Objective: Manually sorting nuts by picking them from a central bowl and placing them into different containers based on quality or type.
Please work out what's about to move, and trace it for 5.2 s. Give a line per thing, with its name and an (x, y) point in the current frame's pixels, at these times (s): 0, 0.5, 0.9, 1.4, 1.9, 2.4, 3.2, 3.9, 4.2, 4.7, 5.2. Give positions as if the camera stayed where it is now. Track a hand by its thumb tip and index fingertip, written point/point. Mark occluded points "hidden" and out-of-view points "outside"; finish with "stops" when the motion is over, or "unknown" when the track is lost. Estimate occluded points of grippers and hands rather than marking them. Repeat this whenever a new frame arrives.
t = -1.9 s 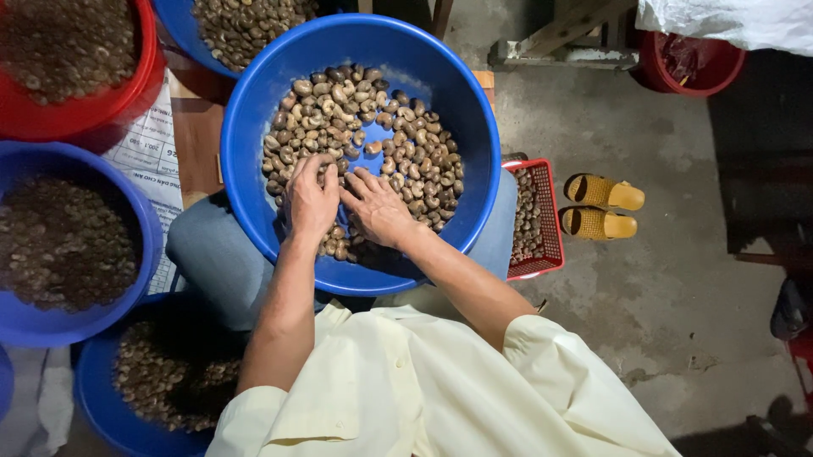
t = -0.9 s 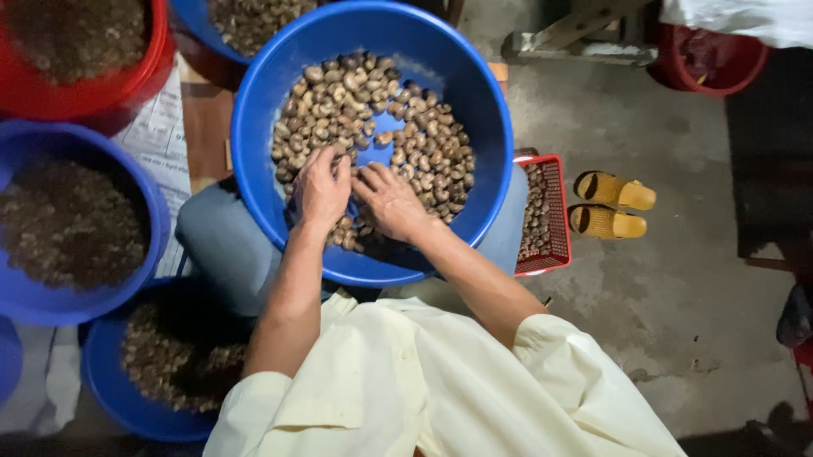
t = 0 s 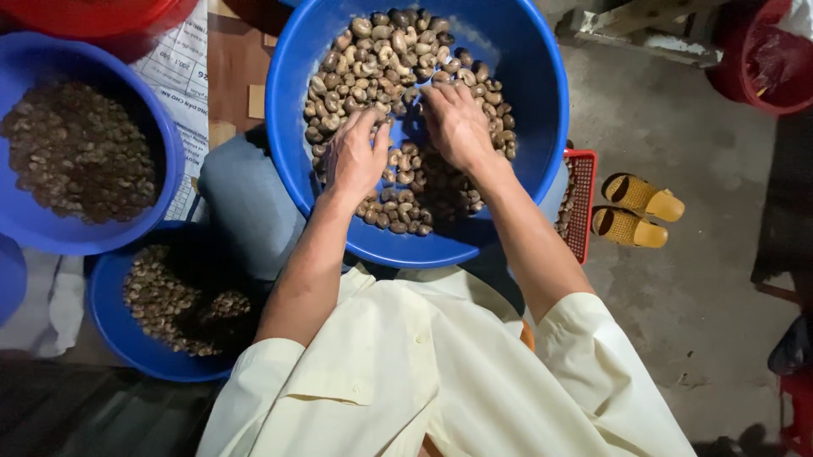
handful of cashew nuts: hidden hidden hidden hidden hidden hidden (440, 126) (399, 138) (430, 129) (418, 122) (410, 117)
left hand: (383, 128)/(382, 118) (358, 105)/(364, 86) (367, 105)/(377, 106) (361, 110)/(372, 106) (383, 112)/(387, 108) (367, 71)/(376, 76) (375, 113)/(369, 115) (370, 97)/(366, 91) (375, 106)/(372, 98) (353, 61)/(376, 70) (376, 77)/(385, 75)
right hand: (431, 115)/(424, 87) (429, 164)/(410, 131) (433, 155)/(427, 134) (437, 142)/(438, 126) (436, 140)/(434, 126) (411, 128)/(410, 119) (441, 90)/(438, 104) (388, 132)/(395, 141) (430, 108)/(424, 103) (400, 117)/(407, 116) (395, 113)/(397, 112)

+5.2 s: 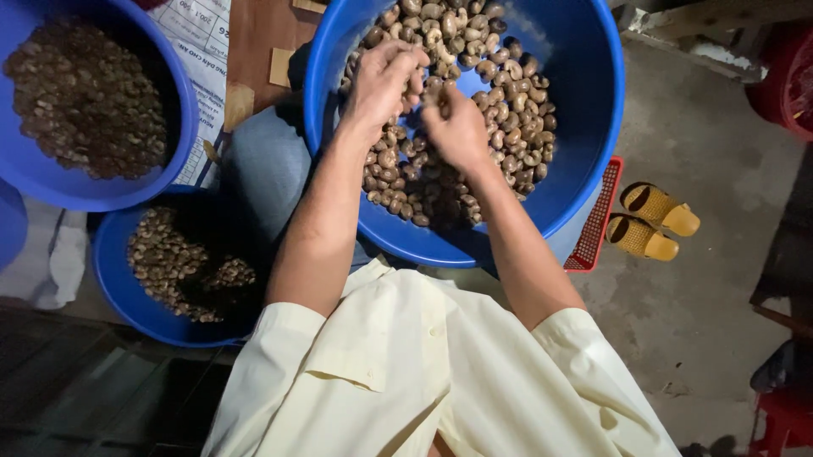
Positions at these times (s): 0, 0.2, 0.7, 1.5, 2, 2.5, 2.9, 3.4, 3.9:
handful of cashew nuts: (445, 107) (488, 102) (491, 92) (501, 113) (534, 114) (501, 122) (485, 133) (473, 87) (534, 106)
left hand: (417, 60)/(427, 60) (428, 77)/(429, 78) (428, 122)/(428, 110) (435, 88)/(435, 98) (420, 154)/(427, 145) (417, 116)/(420, 111) (420, 107)/(427, 112) (422, 74)/(430, 46) (441, 79)/(441, 58)
right hand: (430, 101)/(431, 100) (497, 78)/(477, 81) (481, 77)/(476, 70) (497, 75)/(489, 90) (567, 77)/(544, 89) (494, 103)/(487, 104) (472, 120)/(468, 111) (455, 81)/(468, 57) (559, 68)/(534, 75)

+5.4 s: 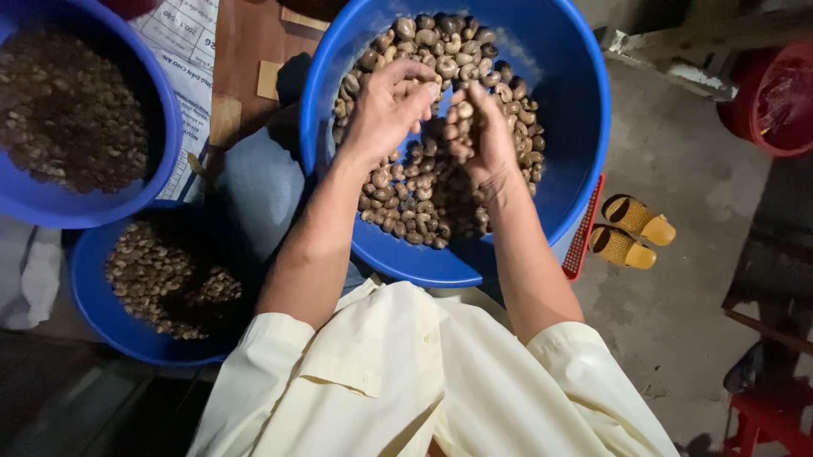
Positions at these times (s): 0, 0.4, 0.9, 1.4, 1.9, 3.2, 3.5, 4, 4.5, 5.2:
handful of cashew nuts: (465, 124) (464, 140) (652, 191) (603, 241) hidden hidden hidden hidden hidden hidden
handful of cashew nuts: hidden hidden hidden hidden hidden (506, 132) (507, 119) (490, 102) stops
left hand: (434, 95)/(435, 78) (473, 134)/(477, 123) (423, 117)/(439, 110) (425, 114)/(429, 103) (449, 73)/(454, 77) (444, 59)/(446, 69) (434, 72)/(443, 67) (427, 82)/(432, 86) (410, 127)/(413, 121) (457, 130)/(449, 126)
right hand: (476, 83)/(457, 104) (486, 94)/(460, 108) (697, 173)/(679, 169) (642, 232)/(624, 229) (649, 179)/(661, 163) (490, 128)/(500, 105) (514, 96)/(507, 86) (477, 102)/(473, 85) (466, 96)/(483, 71) (493, 74)/(490, 80)

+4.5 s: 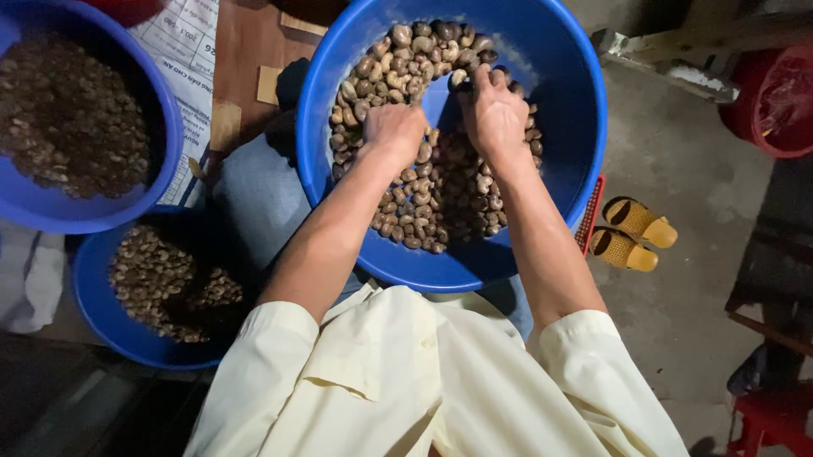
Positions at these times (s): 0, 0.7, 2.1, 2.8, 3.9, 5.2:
handful of cashew nuts: (485, 102) (485, 107) (454, 131) (651, 214) hidden hidden
left hand: (410, 130)/(413, 124) (456, 132)/(448, 128) (453, 112)/(462, 101) (447, 113)/(448, 107) (437, 122)/(437, 118) (433, 116)/(432, 110)
right hand: (465, 98)/(482, 73) (491, 76)/(488, 82) (463, 100)/(440, 103) (689, 201)/(661, 194) (604, 146)/(633, 130) (455, 154)/(466, 113)

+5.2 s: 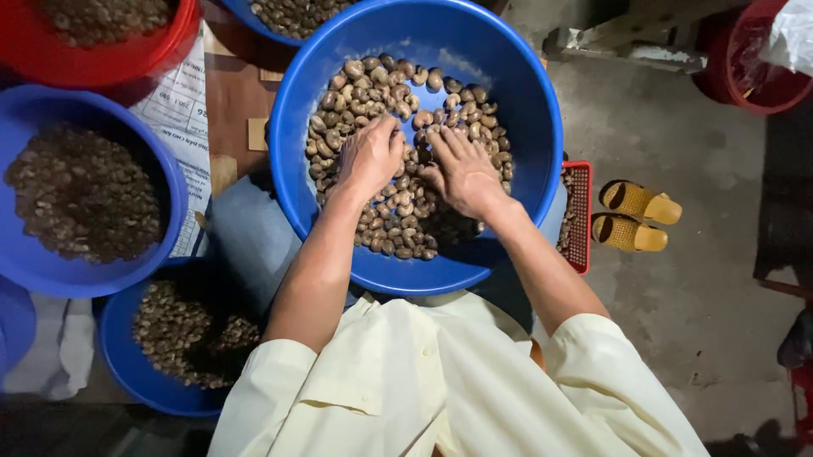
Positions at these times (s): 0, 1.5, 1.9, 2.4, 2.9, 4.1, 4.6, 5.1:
handful of cashew nuts: hidden (474, 108) (462, 100) (444, 94) (439, 108) (450, 110) (425, 105) (417, 143)
left hand: (399, 138)/(398, 133) (389, 134)/(400, 117) (402, 118)/(397, 107) (401, 113)/(398, 105) (404, 116)/(402, 110) (400, 110)/(399, 95) (401, 114)/(399, 107) (413, 124)/(410, 115)
right hand: (425, 169)/(430, 130) (461, 103)/(475, 91) (447, 93)/(460, 98) (431, 76)/(435, 83) (432, 97)/(436, 83) (432, 93)/(448, 83) (417, 100)/(423, 78) (419, 111)/(412, 119)

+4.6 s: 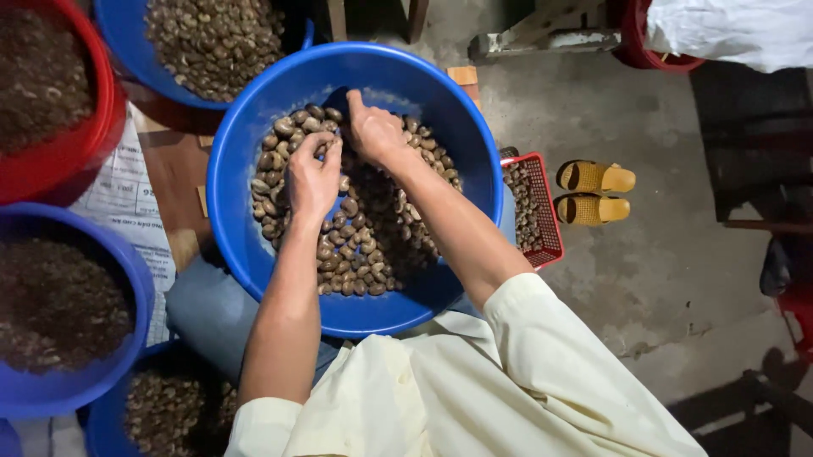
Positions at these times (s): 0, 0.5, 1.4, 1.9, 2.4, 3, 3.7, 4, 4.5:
handful of cashew nuts: (365, 129) (361, 170) (545, 223) hidden hidden hidden hidden hidden hidden
left hand: (337, 147)/(335, 141) (350, 154)/(346, 146) (326, 195)/(325, 189) (325, 197)/(322, 192) (310, 173)/(309, 168) (318, 169)/(318, 164) (340, 168)/(338, 160) (342, 169)/(339, 165) (342, 171)/(343, 159)
right hand: (355, 126)/(356, 105) (354, 141)/(350, 149) (553, 205)/(547, 211) (545, 211)/(556, 215) (490, 161)/(501, 135) (344, 219)/(338, 172) (355, 227)/(349, 184) stops

